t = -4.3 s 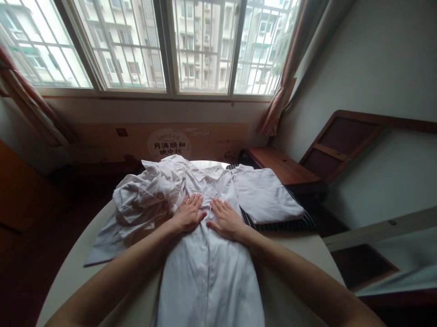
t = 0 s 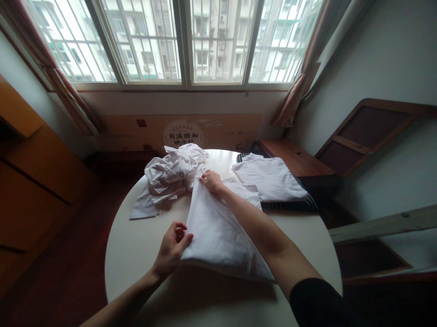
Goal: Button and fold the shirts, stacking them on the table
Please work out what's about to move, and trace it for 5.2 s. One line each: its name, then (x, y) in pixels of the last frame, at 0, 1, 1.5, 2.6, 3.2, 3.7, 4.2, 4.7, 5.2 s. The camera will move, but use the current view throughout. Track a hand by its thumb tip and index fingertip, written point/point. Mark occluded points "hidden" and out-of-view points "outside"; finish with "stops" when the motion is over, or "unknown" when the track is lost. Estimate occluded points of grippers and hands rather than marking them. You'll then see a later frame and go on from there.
white shirt: (220, 232) (227, 222) (224, 228) (224, 228) (225, 232) (247, 208) (272, 175) stops
left hand: (192, 233)/(185, 230) (205, 239)/(209, 218) (213, 257)/(213, 224) (206, 270)/(212, 227) (201, 218)/(202, 218) (217, 196)/(215, 183) (255, 181)/(245, 169) (257, 199)/(256, 193) (178, 161)/(172, 160)
right hand: (199, 179)/(202, 182) (213, 268)/(213, 225) (239, 264)/(233, 227) (237, 267)/(233, 229) (260, 228)/(253, 224) (276, 196)/(266, 179) (293, 180)/(295, 176) (258, 180)/(263, 173) (259, 180)/(264, 174)

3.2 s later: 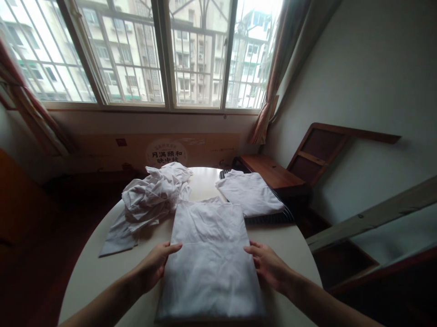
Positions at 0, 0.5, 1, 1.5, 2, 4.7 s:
white shirt: (210, 256) (230, 226) (252, 188) (251, 192) stops
white shirt: (149, 198) (149, 198) (149, 198) (149, 198) (156, 195) (206, 250)
left hand: (185, 244)/(186, 243) (199, 218)/(198, 203) (237, 197)/(227, 186) (240, 215)/(239, 209) (160, 182)/(154, 182) (184, 217)/(184, 204)
right hand: (244, 246)/(238, 243) (254, 211)/(245, 195) (270, 194)/(272, 189) (240, 196)/(244, 188) (241, 196)/(245, 189) unknown

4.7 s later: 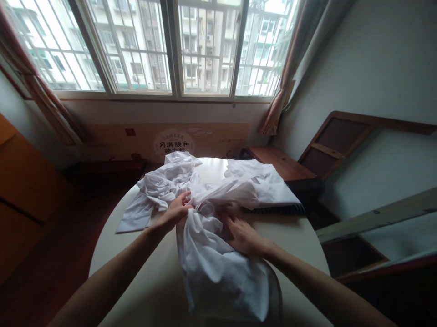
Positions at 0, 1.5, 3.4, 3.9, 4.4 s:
white shirt: (215, 236) (213, 230) (204, 238) (201, 235) (199, 235)
left hand: (195, 204)/(194, 193) (174, 172)/(176, 172) unknown

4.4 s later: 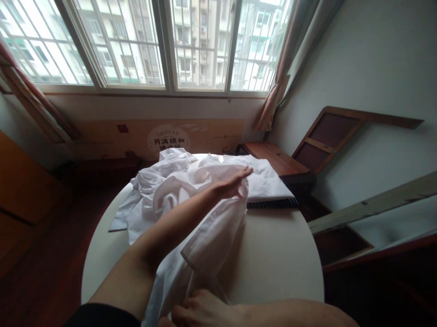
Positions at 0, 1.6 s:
left hand: (251, 168)/(252, 170) (209, 190)/(205, 183)
right hand: outside/(161, 326) (197, 241)/(187, 233)

